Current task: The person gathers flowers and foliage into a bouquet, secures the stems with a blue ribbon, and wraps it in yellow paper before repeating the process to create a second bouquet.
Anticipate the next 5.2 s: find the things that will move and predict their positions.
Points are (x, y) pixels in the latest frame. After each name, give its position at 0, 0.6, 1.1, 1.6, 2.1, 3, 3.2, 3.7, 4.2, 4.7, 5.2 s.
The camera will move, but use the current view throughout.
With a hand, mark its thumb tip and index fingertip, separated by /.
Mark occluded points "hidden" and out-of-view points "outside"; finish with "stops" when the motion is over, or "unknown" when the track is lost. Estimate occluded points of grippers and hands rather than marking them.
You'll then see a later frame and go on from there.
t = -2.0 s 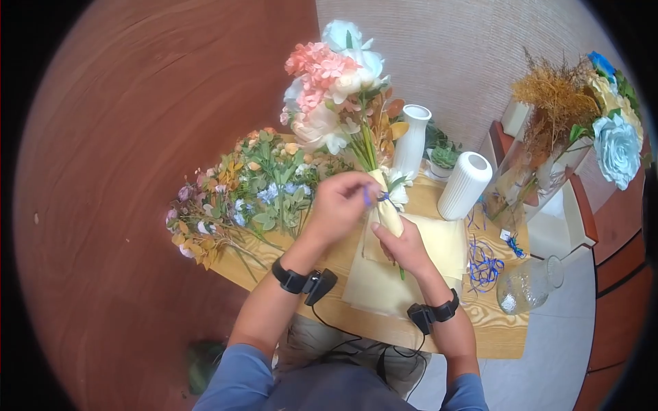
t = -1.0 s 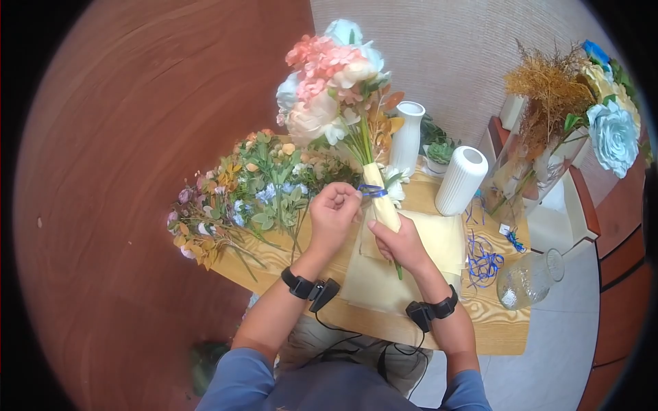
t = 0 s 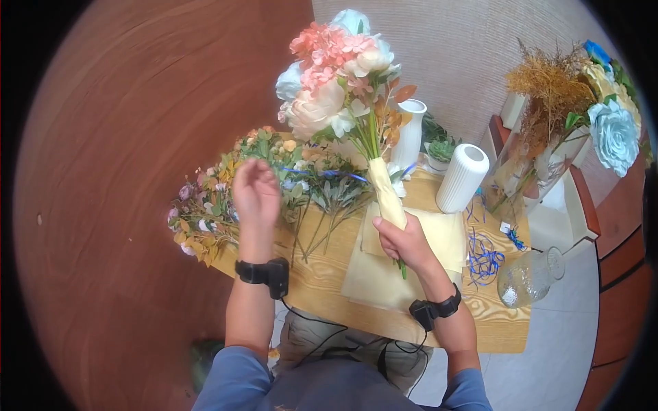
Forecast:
bouquet of pink, blue and cream flowers: (347, 97) (319, 109) (311, 103) (288, 105) (284, 125) (282, 130) (286, 125) (300, 110) (286, 114) (296, 122) (296, 126)
yellow wrapping paper sheet: (388, 195) (367, 203) (331, 212) (312, 223) (316, 226) (322, 225) (337, 222) (357, 208) (359, 207) (364, 209) (358, 210)
blue ribbon: (334, 174) (396, 184) (370, 203) (355, 221) (490, 240) hidden hidden hidden hidden hidden hidden
left hand: (250, 160)/(252, 164) (388, 203)/(391, 194) (353, 200)/(345, 210) (333, 212)/(325, 220) (336, 211)/(326, 223) (339, 210)/(334, 220) (352, 205)/(350, 212) (373, 203)/(376, 207) (377, 194)/(377, 200) (356, 201)/(371, 192) (335, 200)/(344, 197)
right hand: (377, 219)/(382, 228) (363, 231)/(362, 226) (373, 231)/(377, 215) (364, 225)/(357, 216) (499, 222)/(499, 226) (478, 236)/(490, 232) (398, 249)/(408, 236) (354, 243)/(358, 237) (364, 234)/(374, 209) (365, 232)/(366, 219) (362, 233)/(361, 226)

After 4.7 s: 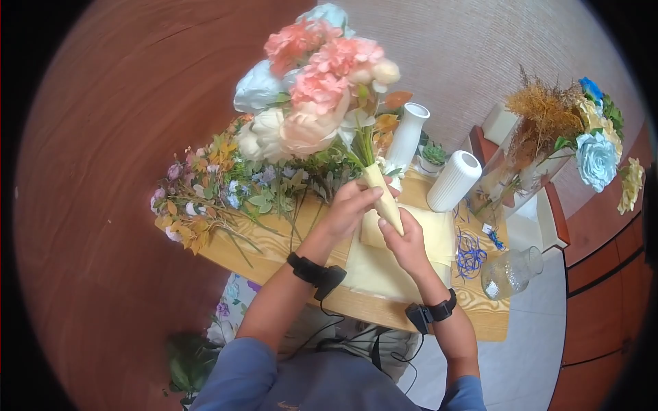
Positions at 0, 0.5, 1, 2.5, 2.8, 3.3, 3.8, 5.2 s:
bouquet of pink, blue and cream flowers: (327, 108) (325, 113) (320, 119) (333, 127) (327, 124) (327, 127) (330, 132) (317, 142)
yellow wrapping paper sheet: (383, 199) (378, 200) (374, 202) (399, 196) (393, 197) (389, 198) (387, 206) (377, 217)
left hand: (381, 191)/(392, 184) (358, 188)/(365, 187) (355, 182)/(368, 179) (383, 181)/(383, 182) (380, 183)/(381, 183) (378, 188)/(377, 184) (372, 193)/(361, 194) (373, 186)/(377, 188)
right hand: (383, 221)/(382, 209) (380, 222)/(376, 216) (381, 224)/(378, 222) (408, 226)/(418, 212) (395, 220)/(401, 214) (387, 221)/(388, 220) (395, 222)/(395, 222) (403, 256)/(402, 208)

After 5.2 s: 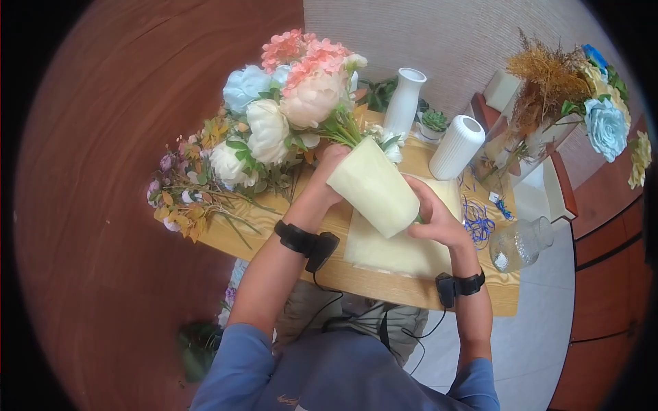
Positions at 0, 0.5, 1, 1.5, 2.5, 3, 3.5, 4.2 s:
bouquet of pink, blue and cream flowers: (303, 113) (317, 107) (320, 111) (322, 110) (347, 110) (332, 115) (314, 118) (333, 104)
yellow wrapping paper sheet: (374, 187) (412, 165) (413, 165) (405, 171) (403, 209) (406, 215) (389, 200) (401, 195)
left hand: (368, 155)/(372, 156) (384, 160)/(381, 176) (387, 159)/(384, 176) (391, 161)/(389, 175) (374, 187)/(379, 189) (402, 192)/(406, 174) (396, 201)/(397, 178) (404, 185)/(402, 155)
right hand: (404, 228)/(401, 177) (438, 178)/(435, 202) (406, 199)/(411, 191) (407, 196)/(401, 200) (422, 187)/(418, 187) (412, 204)/(404, 198) (410, 202)/(399, 202) (421, 193)/(401, 191)

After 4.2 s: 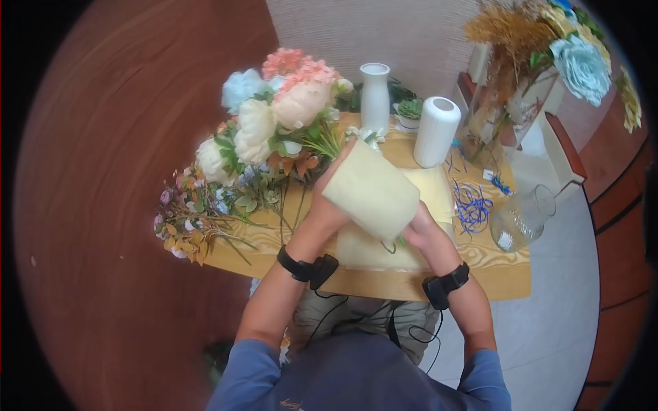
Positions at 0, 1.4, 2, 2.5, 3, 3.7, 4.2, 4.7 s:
bouquet of pink, blue and cream flowers: (288, 118) (268, 125) (273, 93) (293, 63) (312, 50) (326, 60) (293, 78) (333, 56)
yellow wrapping paper sheet: (372, 191) (359, 165) (343, 166) (341, 160) (324, 161) (290, 199) (323, 206) (319, 205)
blue ribbon: hidden hidden hidden hidden hidden (384, 130) (367, 136) (387, 127)
left hand: (371, 181)/(362, 152) (357, 177)/(354, 157) (329, 167)/(317, 143) (316, 162)/(328, 157) (297, 167)/(314, 156) (278, 201)/(300, 171) (298, 202)/(318, 177) (292, 203)/(302, 184)
right hand: (394, 186)/(376, 187) (367, 205)/(373, 198) (380, 188)/(378, 186) (380, 177)/(374, 180) (388, 168)/(383, 172) (394, 163)/(391, 173) (370, 180)/(379, 182) (371, 186)/(389, 177)

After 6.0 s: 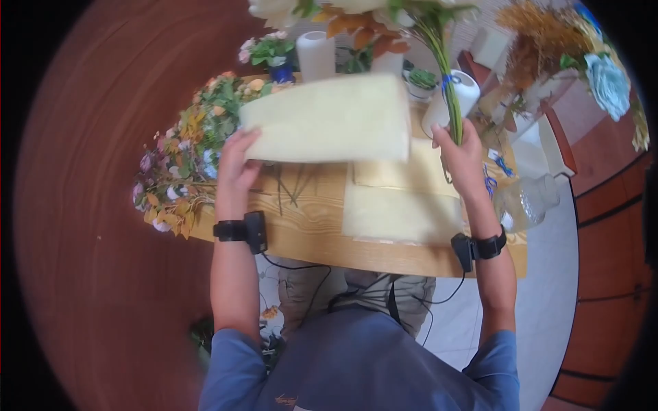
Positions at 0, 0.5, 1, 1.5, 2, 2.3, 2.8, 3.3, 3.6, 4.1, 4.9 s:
bouquet of pink, blue and cream flowers: (401, 21) (441, 21) (393, 17) (351, 16) (287, 27) (293, 39) (372, 7) (377, 16) stops
yellow wrapping paper sheet: (329, 121) (418, 149) (411, 160) (445, 156) stops
blue ribbon: (447, 81) (498, 88) (463, 95) (424, 93) (374, 94) (379, 107) (387, 106) stops
left hand: (259, 131)/(264, 123) (367, 140)/(368, 137) (398, 172)/(399, 151) (401, 101)/(401, 92) (368, 77)/(374, 79) (377, 88)/(376, 92) (375, 108)/(377, 105) (372, 108)/(374, 108) (363, 104)/(363, 105) (384, 116)/(383, 111) (381, 109)/(380, 112)
right hand: (436, 126)/(444, 135) (488, 132)/(489, 139) (462, 136)/(464, 142) (430, 133)/(431, 141) (390, 134)/(394, 126) (390, 135)/(390, 129) (399, 132)/(390, 145) (399, 129)/(390, 144) (392, 133)/(390, 144) stops

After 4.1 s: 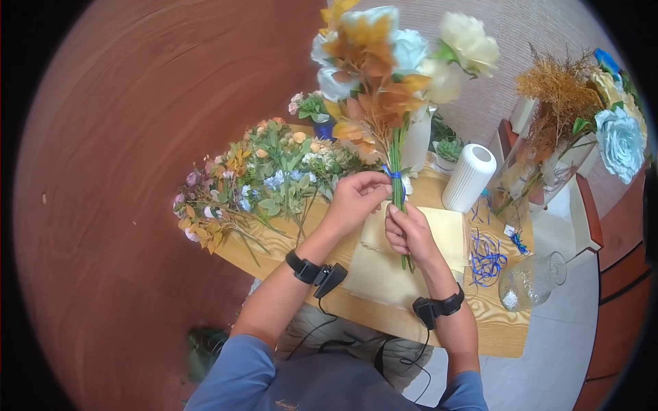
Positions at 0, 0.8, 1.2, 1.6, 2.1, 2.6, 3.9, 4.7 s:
bouquet of pink, blue and cream flowers: (393, 90) (393, 92) (398, 94) (400, 98) (400, 94) (364, 93) (357, 105) (349, 104)
blue ribbon: (394, 175) (391, 176) (396, 177) (394, 182) (396, 179) (384, 190) (368, 184) (366, 194)
left hand: (388, 189)/(389, 184) (385, 182)/(386, 185) (384, 194)/(383, 196) (374, 201)/(377, 205) (356, 182)/(364, 188) (379, 186)/(380, 189) (360, 184)/(362, 189) (348, 184)/(352, 188)
right hand: (394, 206)/(391, 213) (391, 208)/(389, 217) (394, 205)/(390, 213) (394, 203)/(386, 203) (393, 205)/(400, 180) (384, 212)/(391, 183) (382, 215)/(385, 188) (380, 219)/(380, 190)

